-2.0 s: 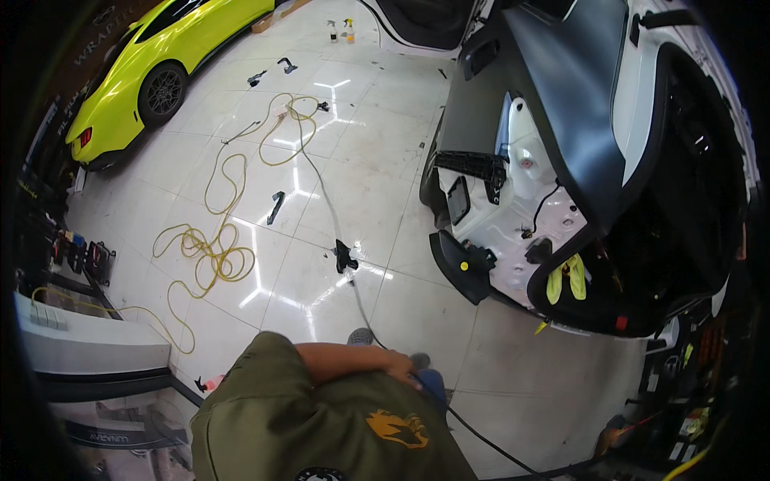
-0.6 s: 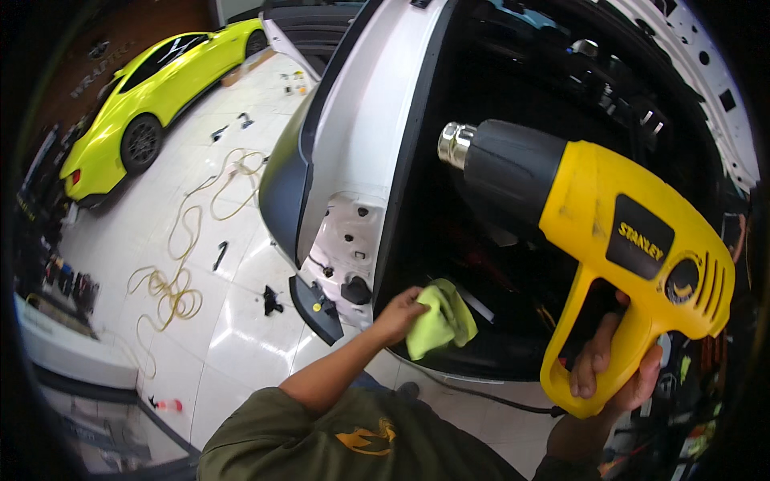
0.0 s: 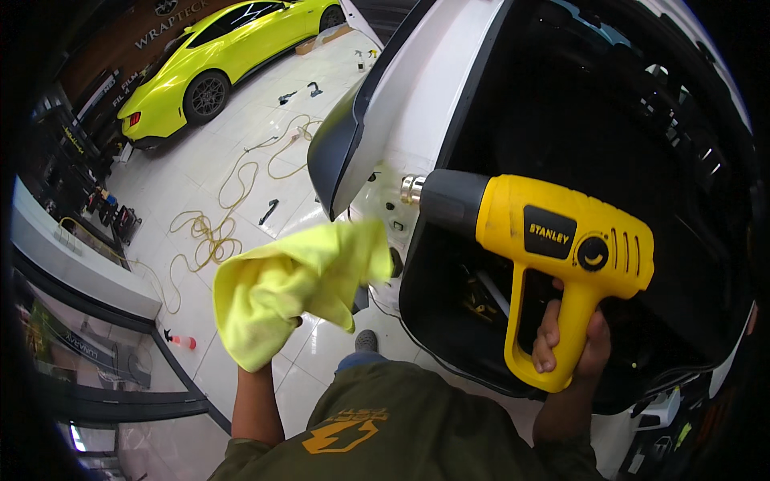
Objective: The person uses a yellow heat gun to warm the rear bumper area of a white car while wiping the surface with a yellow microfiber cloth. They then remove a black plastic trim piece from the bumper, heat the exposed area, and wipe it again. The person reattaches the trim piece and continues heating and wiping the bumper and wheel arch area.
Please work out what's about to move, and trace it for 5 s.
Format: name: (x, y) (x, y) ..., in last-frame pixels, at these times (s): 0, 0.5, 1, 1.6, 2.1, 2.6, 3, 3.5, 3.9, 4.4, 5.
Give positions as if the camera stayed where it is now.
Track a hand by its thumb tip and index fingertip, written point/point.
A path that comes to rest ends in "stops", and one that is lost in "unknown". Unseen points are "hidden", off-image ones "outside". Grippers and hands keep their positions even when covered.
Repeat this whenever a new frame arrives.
yellow Stanley heat gun: (541, 231) (500, 250) (506, 224) (488, 231) (509, 216) (502, 175) (501, 160) (523, 136) (536, 97) (534, 29) (514, 10)
yellow microfiber cloth: (295, 283) (278, 283) (290, 246) (286, 249) (313, 236) (301, 191) (319, 186) (346, 139) (352, 123) (383, 108) (389, 100)
left hand: (284, 300)/(274, 277) (297, 276)/(288, 251) (286, 235)/(279, 206) (299, 238)/(294, 212) (301, 220)/(310, 203) (311, 189)/(314, 152) (332, 194)/(335, 153) (361, 128)/(371, 99) (359, 102)/(363, 90) (394, 72)/(408, 70) (401, 74)/(413, 62)
right hand: (604, 309)/(558, 278) (562, 319)/(514, 295) (570, 301)/(517, 276) (554, 298)/(506, 275) (566, 291)/(522, 259) (564, 254)/(516, 230) (567, 240)/(516, 217) (592, 228)/(545, 197) (606, 196)/(556, 164) (591, 113)/(549, 91) (563, 74)/(526, 62)

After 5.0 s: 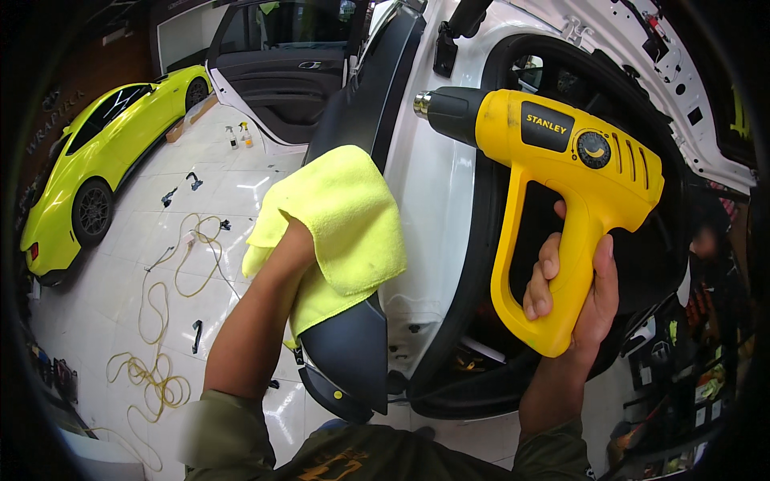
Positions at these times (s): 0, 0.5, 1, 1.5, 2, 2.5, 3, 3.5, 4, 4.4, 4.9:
yellow Stanley heat gun: (544, 135) (543, 90) (582, 114) (593, 97) (541, 44) (578, 70) (608, 154) (524, 353) (528, 407) (484, 429) (423, 440)
yellow microfiber cloth: (340, 228) (352, 189) (390, 81) (398, 78) (368, 146) (398, 85) (341, 202) (279, 409) (316, 444) (295, 406) (269, 369)
left hand: (357, 197)/(364, 175) (372, 158)/(382, 142) (410, 43)/(418, 38) (422, 57)/(419, 39) (398, 128)/(403, 99) (416, 55)/(412, 43) (364, 191)/(368, 159) (303, 399)/(293, 380) (295, 425)/(303, 410) (312, 420)/(299, 387) (298, 380)/(290, 349)
right hand: (612, 238)/(561, 207) (605, 184)/(559, 157) (637, 225)/(592, 185) (649, 210)/(604, 168) (598, 120)/(556, 112) (642, 163)/(595, 134) (663, 254)/(621, 224) (569, 394)/(530, 392) (568, 449)/(529, 444) (511, 464)/(480, 461) (439, 474)/(413, 469)

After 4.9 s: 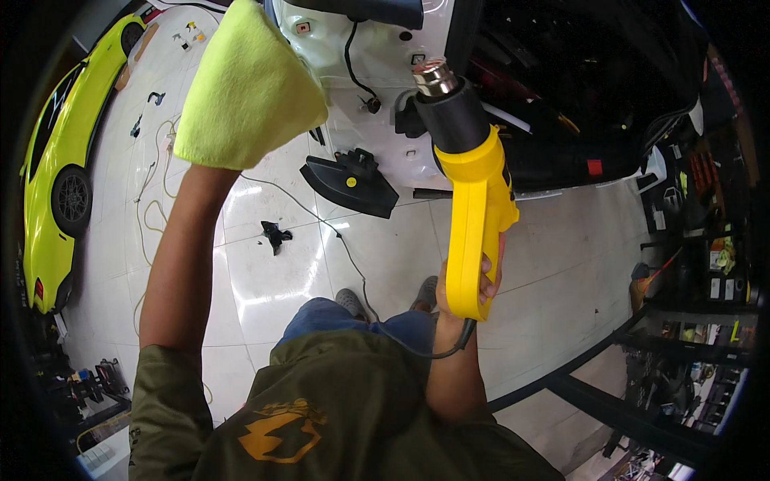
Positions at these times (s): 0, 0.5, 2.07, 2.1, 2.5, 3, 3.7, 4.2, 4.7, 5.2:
yellow Stanley heat gun: (475, 174) (473, 194) (427, 175) (424, 175) (369, 158) (345, 140) (359, 147) (383, 162) (400, 198) (357, 216)
yellow microfiber cloth: (248, 94) (329, 52) (244, 158) (239, 154) (213, 56) (247, 17) outside (267, 18) (258, 46) (147, 160)
left hand: (289, 102)/(273, 50) (358, 39)/outside (220, 144)/(230, 116) (210, 140)/(223, 114) (201, 37)/(201, 8) outside outside outside (275, 31)/(280, 10) (138, 125)/(152, 116)
right hand: (505, 237)/(475, 218) (497, 251)/(469, 232) (469, 235)/(425, 212) (465, 235)/(421, 211) (382, 228)/(351, 196) (342, 204)/(318, 177) (352, 208)/(332, 179) (372, 225)/(354, 195) (392, 271)/(367, 235) (336, 334)/(329, 286)

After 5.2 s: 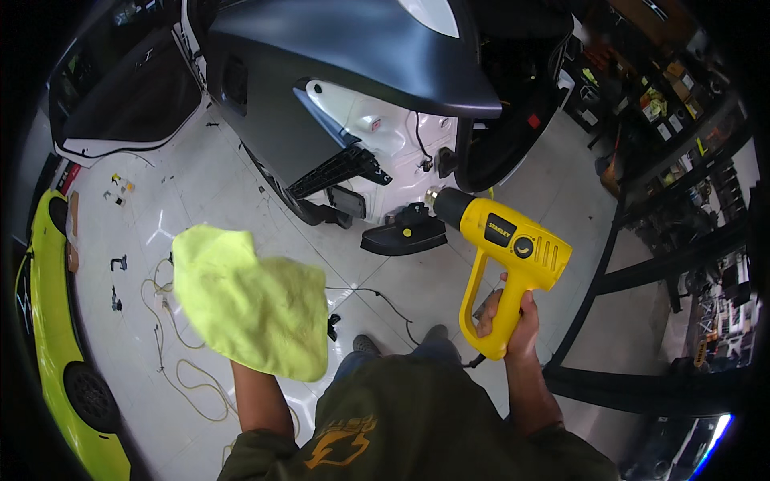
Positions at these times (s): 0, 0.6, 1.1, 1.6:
yellow Stanley heat gun: (498, 232) (460, 244) (460, 232) (452, 195)
yellow microfiber cloth: (255, 301) (260, 319) (253, 315) (270, 260)
left hand: (223, 270)/(228, 256) (269, 299)/(268, 281) (251, 294)/(252, 282) (271, 234)/(280, 231)
right hand: (534, 291)/(502, 280) (460, 313)/(458, 293) (457, 310)/(470, 275) (497, 274)/(468, 251)

